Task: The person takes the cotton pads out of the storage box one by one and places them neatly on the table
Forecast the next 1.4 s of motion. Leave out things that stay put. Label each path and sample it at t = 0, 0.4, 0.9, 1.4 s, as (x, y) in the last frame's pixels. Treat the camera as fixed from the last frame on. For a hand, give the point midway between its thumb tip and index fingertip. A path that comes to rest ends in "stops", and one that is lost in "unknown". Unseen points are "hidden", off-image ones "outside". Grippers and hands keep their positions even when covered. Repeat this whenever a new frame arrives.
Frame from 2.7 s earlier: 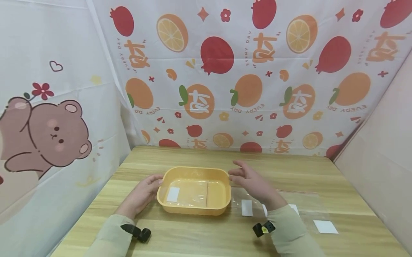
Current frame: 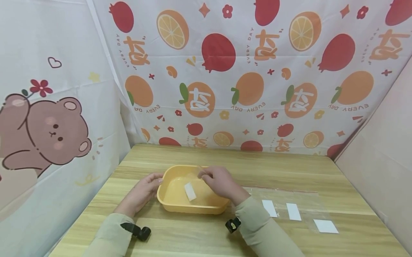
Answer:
clear zip bag with white cotton pad: (192, 187) (205, 187) (219, 180) (243, 175)
right hand: (190, 178) (198, 174) (216, 165) (245, 159)

